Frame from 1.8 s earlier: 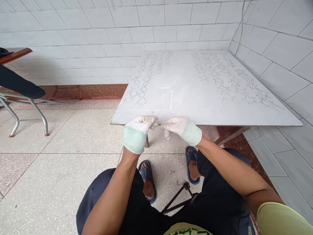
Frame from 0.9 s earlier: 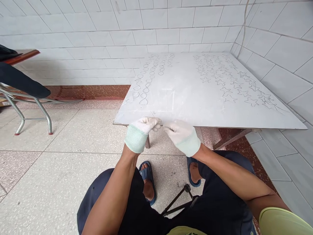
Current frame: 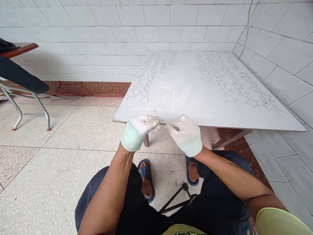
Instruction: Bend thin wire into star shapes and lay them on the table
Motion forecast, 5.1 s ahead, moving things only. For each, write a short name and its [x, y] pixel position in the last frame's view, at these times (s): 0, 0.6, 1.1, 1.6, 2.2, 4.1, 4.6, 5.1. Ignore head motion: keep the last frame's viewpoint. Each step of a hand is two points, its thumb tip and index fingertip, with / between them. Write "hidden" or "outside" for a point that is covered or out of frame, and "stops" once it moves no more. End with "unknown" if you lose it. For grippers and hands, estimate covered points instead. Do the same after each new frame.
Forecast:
thin bent metal wire: [158, 118] [158, 118] [159, 127] [160, 120] [160, 119] [162, 121] [159, 119] [161, 118]
left hand: [159, 120]/[159, 127] [160, 124]/[157, 132] [162, 133]/[158, 136] [160, 125]/[158, 131] [164, 130]/[162, 134] [162, 135]/[163, 139] [160, 128]/[159, 133] [159, 125]/[158, 132]
right hand: [167, 124]/[166, 133] [163, 128]/[166, 138] [162, 137]/[168, 145] [168, 130]/[175, 138] [166, 128]/[169, 137] [170, 121]/[172, 128] [167, 125]/[169, 130] [169, 122]/[168, 124]

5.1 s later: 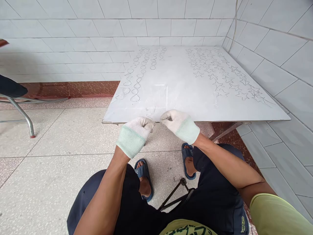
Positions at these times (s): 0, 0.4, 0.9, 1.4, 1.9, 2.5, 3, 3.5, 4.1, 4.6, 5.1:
left hand: [152, 124]/[151, 131] [152, 120]/[152, 128] [154, 124]/[153, 130] [152, 120]/[155, 126] [156, 125]/[155, 129] [157, 123]/[156, 127] [157, 120]/[158, 124] [157, 121]/[159, 123] [157, 119]/[157, 120] [157, 121]/[158, 120] [153, 119]/[153, 121]
right hand: [162, 121]/[161, 122] [167, 113]/[164, 109] [163, 122]/[159, 120] [162, 121]/[166, 130] [160, 123]/[162, 129] [161, 123]/[161, 125] [160, 122]/[159, 125] [160, 121]/[159, 127] [161, 120]/[157, 125] [160, 120]/[155, 128] [158, 122]/[153, 124]

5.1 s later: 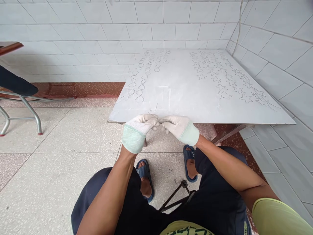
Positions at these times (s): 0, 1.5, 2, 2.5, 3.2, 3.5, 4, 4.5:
left hand: [157, 120]/[156, 121] [151, 113]/[157, 119] [155, 118]/[155, 125] [156, 120]/[156, 123] [155, 118]/[156, 122] stops
right hand: [162, 122]/[156, 124] [162, 127]/[162, 133] [160, 126]/[161, 134] [161, 124]/[161, 130] [162, 121]/[155, 121] [162, 120]/[159, 122] [161, 123]/[156, 128] [158, 123]/[156, 131]

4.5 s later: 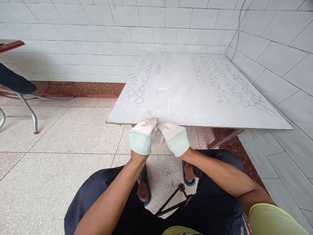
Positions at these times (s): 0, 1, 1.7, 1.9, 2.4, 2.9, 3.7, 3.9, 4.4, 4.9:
left hand: [157, 119]/[157, 124] [157, 119]/[156, 122] [154, 117]/[155, 120] [154, 118]/[152, 120] [153, 119]/[151, 125] [155, 122]/[151, 129] [155, 118]/[156, 122] [162, 125]/[161, 127] [155, 120]/[155, 123] [156, 122]/[153, 125]
right hand: [157, 125]/[155, 133] [158, 125]/[152, 122] [157, 123]/[153, 129] [157, 124]/[152, 128] [159, 125]/[152, 126] [158, 129]/[154, 134] [162, 124]/[166, 134] [162, 124]/[162, 133] [159, 126]/[153, 128] [159, 126]/[155, 131]

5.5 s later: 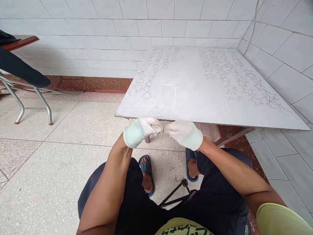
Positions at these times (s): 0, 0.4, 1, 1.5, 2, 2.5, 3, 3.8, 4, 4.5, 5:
thin bent metal wire: [159, 117] [160, 115] [165, 113] [168, 116] [170, 118] [171, 118] [170, 118] [170, 117] [171, 119] [169, 113] [166, 114]
left hand: [164, 131]/[157, 135] [163, 119]/[160, 124] [168, 120]/[167, 123] [172, 125]/[173, 126] [171, 125]/[172, 125] [174, 125]/[178, 129] [171, 126]/[177, 129] [169, 121]/[168, 120] [172, 126]/[171, 130] [164, 120]/[164, 126] [166, 117]/[165, 123]
right hand: [164, 131]/[166, 140] [167, 123]/[163, 127] [169, 115]/[166, 120] [170, 113]/[169, 119] [171, 114]/[170, 117] [172, 112]/[172, 118] [171, 115]/[170, 118] [173, 114]/[173, 117] [170, 118]/[171, 119] [167, 117]/[170, 124] [164, 120]/[172, 126]

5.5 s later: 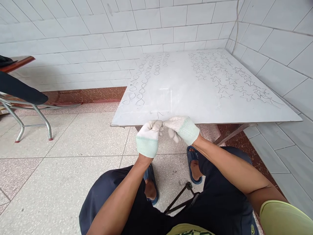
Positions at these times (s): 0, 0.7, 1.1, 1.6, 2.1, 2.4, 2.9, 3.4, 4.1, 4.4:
thin bent metal wire: [159, 118] [158, 118] [157, 117] [157, 117] [157, 116] [157, 117] [154, 115] [151, 114] [153, 115] [157, 117]
left hand: [159, 122]/[161, 127] [161, 127]/[160, 133] [163, 123]/[162, 131] [161, 123]/[164, 133] [163, 124]/[163, 133] [162, 125]/[163, 132] [160, 122]/[158, 132] [154, 122]/[153, 132] [157, 123]/[155, 133] [160, 126]/[158, 134]
right hand: [160, 122]/[166, 132] [163, 126]/[163, 128] [166, 124]/[168, 126] [165, 124]/[166, 127] [164, 125]/[166, 126] [164, 126]/[164, 125] [165, 125]/[162, 124] [170, 125]/[161, 120] [168, 119]/[165, 120] [163, 126]/[161, 134]

